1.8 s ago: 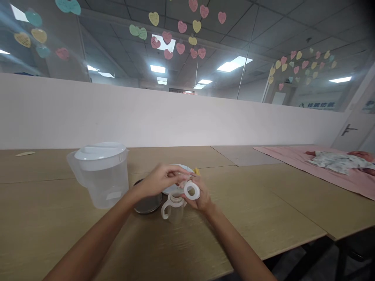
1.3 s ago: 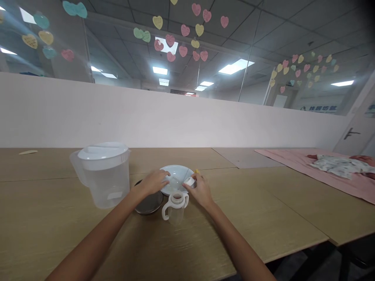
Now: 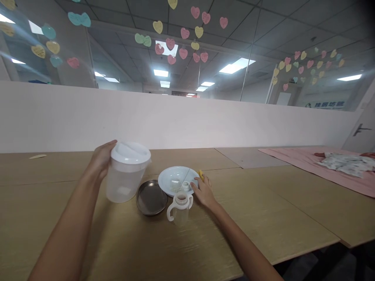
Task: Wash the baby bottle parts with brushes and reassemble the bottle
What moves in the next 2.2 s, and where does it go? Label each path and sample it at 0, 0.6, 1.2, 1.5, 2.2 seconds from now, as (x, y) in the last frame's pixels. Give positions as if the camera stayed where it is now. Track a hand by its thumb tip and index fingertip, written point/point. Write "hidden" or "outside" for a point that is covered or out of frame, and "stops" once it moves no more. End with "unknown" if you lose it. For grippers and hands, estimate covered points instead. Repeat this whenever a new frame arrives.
clear plastic pitcher with white lid: (127, 171) (148, 165) (150, 162) stops
left hand: (118, 144)/(119, 142) (162, 155)/(160, 144) stops

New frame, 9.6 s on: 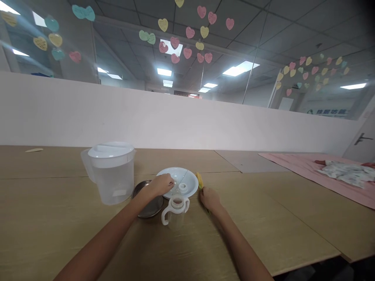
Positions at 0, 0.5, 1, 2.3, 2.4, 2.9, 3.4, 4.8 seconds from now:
yellow sponge bottle brush: (201, 185) (202, 186) (205, 171) (195, 171) (188, 176) (190, 178) (190, 178) (193, 173)
weighted bottle straw with disc: hidden hidden (173, 180) (173, 168) (172, 165) (173, 165) (174, 166) (136, 192)
left hand: (172, 185)/(171, 191) (181, 191)/(178, 195) (175, 168)/(177, 172) (176, 160)/(177, 158) (174, 157)/(176, 155) (176, 157)/(178, 156) (174, 156)/(176, 156) (146, 184)/(141, 184)
right hand: (203, 191)/(202, 195) (203, 191)/(202, 194) (209, 181)/(207, 179) (202, 182)/(198, 175) (197, 185)/(192, 179) (198, 186)/(194, 179) (198, 187)/(193, 179) (204, 184)/(199, 178)

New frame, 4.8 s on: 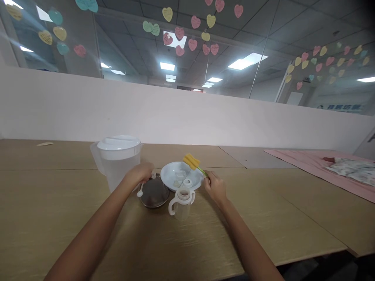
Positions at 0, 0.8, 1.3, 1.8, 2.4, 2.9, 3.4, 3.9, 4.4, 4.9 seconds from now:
yellow sponge bottle brush: (198, 167) (198, 166) (198, 167) (203, 161) (193, 170) (193, 172) (210, 157) (194, 171) (199, 164) (198, 165)
weighted bottle straw with disc: (144, 183) (149, 193) stops
clear dome bottle cap: (179, 177) (179, 174) (180, 172) (177, 153) (184, 168) (184, 167) (175, 156) (187, 161) (152, 180) (153, 181)
right hand: (209, 178)/(203, 173) (208, 178)/(203, 172) (208, 178)/(202, 172) (210, 178)/(205, 167) (206, 180)/(198, 171) (207, 182)/(198, 172) (216, 175)/(213, 164) (207, 182)/(199, 172) (210, 176)/(206, 169) (208, 177)/(204, 169)

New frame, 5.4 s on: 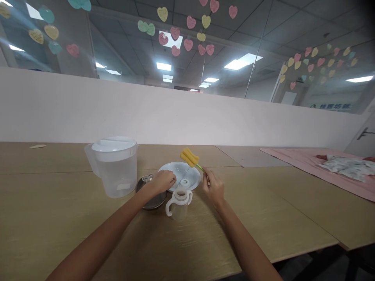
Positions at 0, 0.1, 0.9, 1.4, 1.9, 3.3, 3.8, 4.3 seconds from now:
yellow sponge bottle brush: (196, 163) (196, 164) (194, 166) (190, 171) (197, 165) (197, 165) (196, 172) (198, 174)
clear silicone nipple: (174, 182) (174, 182) (176, 164) (174, 158) (169, 155) (162, 164) (154, 192) (154, 196)
left hand: (174, 180)/(174, 185) (173, 182)/(173, 184) (175, 162)/(174, 149) (171, 155)/(170, 146) (168, 154)/(169, 146) (160, 162)/(167, 159) (157, 189)/(162, 181) (164, 183)/(165, 180)
right hand: (206, 176)/(202, 168) (206, 175)/(201, 168) (204, 177)/(199, 169) (202, 179)/(196, 173) (206, 176)/(201, 170) stops

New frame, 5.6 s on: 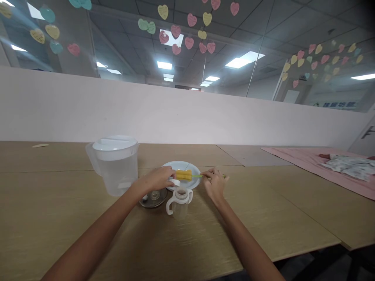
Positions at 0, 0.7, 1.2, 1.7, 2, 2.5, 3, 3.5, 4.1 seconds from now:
yellow sponge bottle brush: (193, 176) (196, 171) (198, 167) (199, 166) (198, 170) stops
white bottle collar ring: (175, 182) (178, 168) (180, 164) (176, 162) (185, 167) (176, 164) (175, 162) (155, 187) (155, 194)
left hand: (174, 185)/(175, 182) (176, 169)/(179, 167) (178, 167)/(180, 164) (174, 165)/(173, 165) (183, 173)/(182, 171) (178, 169)/(174, 170) (173, 167)/(170, 169) (151, 189)/(153, 189) (170, 178)/(162, 186)
right hand: (207, 176)/(201, 176) (210, 174)/(203, 173) (210, 172)/(205, 170) (209, 170)/(205, 169) (207, 172)/(203, 171) stops

